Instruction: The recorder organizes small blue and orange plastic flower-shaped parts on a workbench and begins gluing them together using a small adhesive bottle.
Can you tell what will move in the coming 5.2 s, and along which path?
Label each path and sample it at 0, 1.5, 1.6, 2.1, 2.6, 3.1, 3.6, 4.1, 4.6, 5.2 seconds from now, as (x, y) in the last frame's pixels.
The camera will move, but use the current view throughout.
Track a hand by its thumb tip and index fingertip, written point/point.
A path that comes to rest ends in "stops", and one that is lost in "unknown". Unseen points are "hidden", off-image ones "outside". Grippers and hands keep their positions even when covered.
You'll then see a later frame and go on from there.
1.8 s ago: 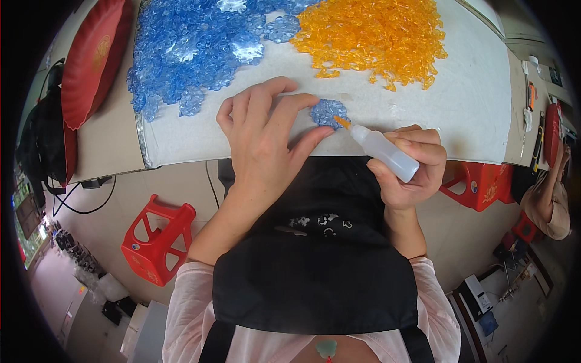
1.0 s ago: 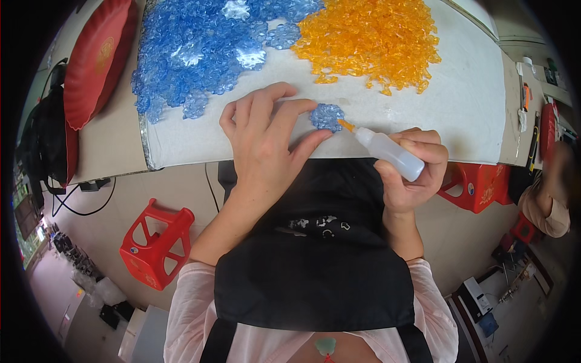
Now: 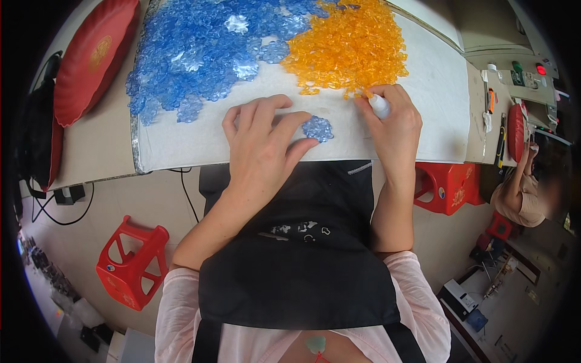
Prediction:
small glue bottle with orange nozzle: (379, 106) (381, 159) (378, 165) (380, 132) (378, 129) (373, 127) (367, 126) (363, 125) (364, 122) (371, 126)
small orange plastic piece: hidden (342, 147) (340, 150) (343, 122) (338, 120) stops
left hand: (306, 142)/(302, 117) (329, 155)/(328, 144) (327, 155)/(327, 145) (320, 144)/(316, 116) (320, 141)/(320, 112) (322, 139)/(319, 115) (324, 139)/(319, 116) (324, 139)/(319, 116) (323, 136)/(318, 113) (327, 147)/(316, 117)
right hand: (363, 100)/(374, 94) (342, 154)/(348, 141) (342, 157)/(345, 145) (348, 129)/(348, 118) (351, 129)/(350, 115) (349, 133)/(348, 117) (347, 129)/(347, 116) (347, 129)/(346, 115) (348, 128)/(348, 112) (354, 131)/(347, 116)

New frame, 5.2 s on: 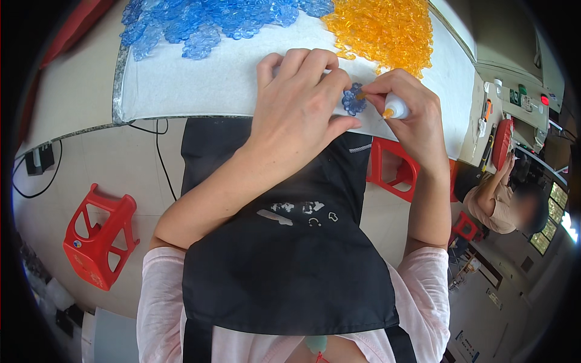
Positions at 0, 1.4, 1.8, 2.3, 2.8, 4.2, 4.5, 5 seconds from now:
small glue bottle with orange nozzle: (396, 106) (404, 104) (395, 99) (391, 103) (419, 104) (400, 109) (394, 93) (385, 84)
blue plastic flower: (354, 99) (362, 99) (363, 100) (361, 99) (367, 98) (362, 98) (360, 96) (357, 94)
small orange plastic piece: (360, 95) (369, 98) (367, 95) (365, 95) (376, 92) (364, 94) (359, 93) (355, 91)
left hand: (346, 119)/(344, 84) (348, 111)/(353, 89) (350, 112)/(354, 86) (351, 113)/(355, 85) (354, 113)/(357, 87) (348, 109)/(352, 89) (349, 108)/(350, 87) (342, 104)/(345, 85)
right hand: (375, 108)/(374, 91) (376, 102)/(381, 91) (373, 103)/(382, 86) (368, 107)/(374, 85) (384, 99)/(384, 88) (370, 99)/(378, 93) (367, 94)/(375, 84) (361, 89)/(366, 84)

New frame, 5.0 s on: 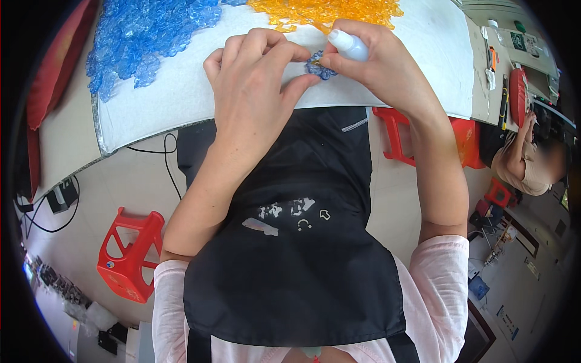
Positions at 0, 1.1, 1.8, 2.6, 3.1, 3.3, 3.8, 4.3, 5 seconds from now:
small glue bottle with orange nozzle: (350, 45) (387, 57) (359, 53) (347, 48) (355, 87) (355, 91) (379, 95) (409, 93) (403, 93)
blue plastic flower: (320, 65) (322, 63) (321, 66) (320, 66) (321, 68) (323, 68) (333, 74) (355, 74) (350, 70)
small orange plastic piece: (318, 63) (321, 58) (319, 59) (320, 59) (323, 64) (325, 66) (332, 77) (364, 69) (361, 64)
left hand: (308, 80)/(302, 59) (296, 95)/(302, 73) (305, 115)/(313, 83) (306, 114)/(312, 82) (301, 84)/(306, 53) (302, 79)/(310, 54) (315, 82)/(321, 59) (349, 86)/(353, 48) (344, 80)/(346, 45)
right hand: (323, 59)/(330, 52) (353, 58)/(353, 53) (335, 56)/(341, 50) (326, 53)/(337, 43) (338, 92)/(344, 54) (338, 95)/(346, 61) (341, 88)/(350, 63) (369, 86)/(378, 62) (368, 77)/(378, 69)

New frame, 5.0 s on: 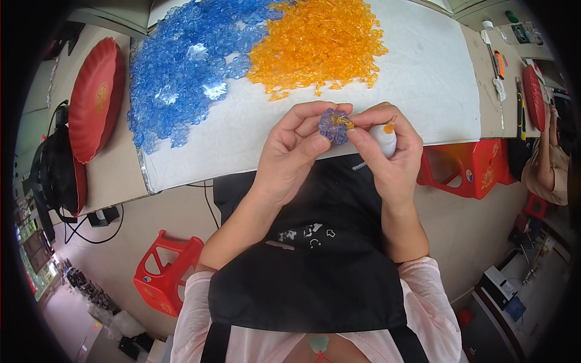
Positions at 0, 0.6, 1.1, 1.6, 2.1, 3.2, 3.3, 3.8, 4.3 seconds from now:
small glue bottle with orange nozzle: (383, 140) (383, 139) (384, 139) (383, 137) (385, 137) (388, 137) (387, 146) (375, 157) (370, 163)
blue plastic flower: (335, 126) (338, 128) (339, 127) (340, 130) (341, 130) (341, 130) (340, 129) (344, 132) (343, 137)
small orange plastic piece: (342, 121) (343, 122) (345, 120) (342, 123) (343, 125) (344, 125) (345, 125) (344, 130) (339, 138)
left hand: (325, 141)/(329, 104) (332, 144)/(333, 108) (335, 143)/(333, 107) (338, 145)/(335, 111) (337, 146)/(335, 112) (333, 143)/(336, 108) (327, 139)/(335, 105) stops
right hand: (349, 131)/(358, 122) (349, 129)/(359, 126) (349, 128)/(360, 126) (347, 128)/(355, 121) (346, 127)/(356, 124) (346, 134)/(364, 115) (344, 146)/(368, 110) (334, 146)/(353, 116) (335, 148)/(348, 122)

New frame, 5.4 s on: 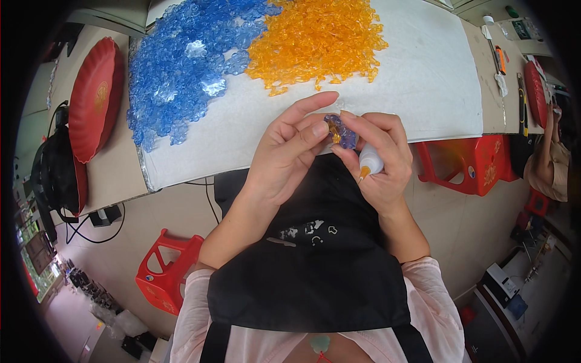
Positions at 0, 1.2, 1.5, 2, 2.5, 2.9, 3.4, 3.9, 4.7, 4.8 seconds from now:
small glue bottle with orange nozzle: (370, 159) (444, 103) (452, 87) (423, 128) (365, 125) (350, 129) (334, 131) (334, 126) (330, 121) (337, 119)
blue plastic flower: (341, 132) (426, 82) (435, 69) stops
small orange plastic piece: (335, 135) (427, 76) (439, 67) stops
blue plastic flower: (213, 86) (213, 86) (213, 86) (219, 82) (270, 117) (276, 119) (285, 118) (286, 118) (313, 115) (319, 114)
left hand: (320, 127)/(331, 95) (296, 131)/(295, 110) (221, 117)/(218, 101) (220, 90)/(219, 73) (261, 123)/(260, 104) (287, 136)/(268, 109) (278, 137)/(270, 113) (280, 139)/(265, 109) (304, 121)/(300, 105) (303, 116)/(305, 104)
right hand: (332, 150)/(343, 116) (421, 93)/(434, 73) (437, 79)/(448, 61) (403, 114)/(422, 84) (381, 137)/(385, 102) (373, 139)/(374, 100) (352, 145)/(375, 117) (354, 139)/(378, 113) (324, 121)/(336, 100) (323, 122)/(327, 111)

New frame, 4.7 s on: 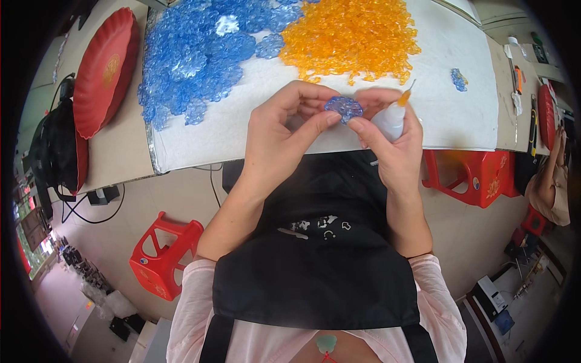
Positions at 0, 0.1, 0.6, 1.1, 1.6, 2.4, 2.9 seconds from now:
small glue bottle with orange nozzle: (390, 120) (400, 120) (411, 121) (418, 125) (388, 136) (496, 125) (496, 125)
blue plastic flower: (343, 109) (349, 109) (353, 110) (359, 108) (346, 113) (285, 130) (230, 151)
left hand: (335, 114)/(332, 97) (337, 109)/(339, 97) (334, 94)/(340, 96) (339, 104)/(343, 95) (348, 132)/(345, 88) (291, 150)/(283, 108) (236, 159)/(233, 134)
right hand: (356, 117)/(369, 98) (355, 118)/(359, 107) (367, 116)/(368, 104) (370, 114)/(371, 102) (364, 125)/(374, 107) (548, 168)/(568, 168) unknown

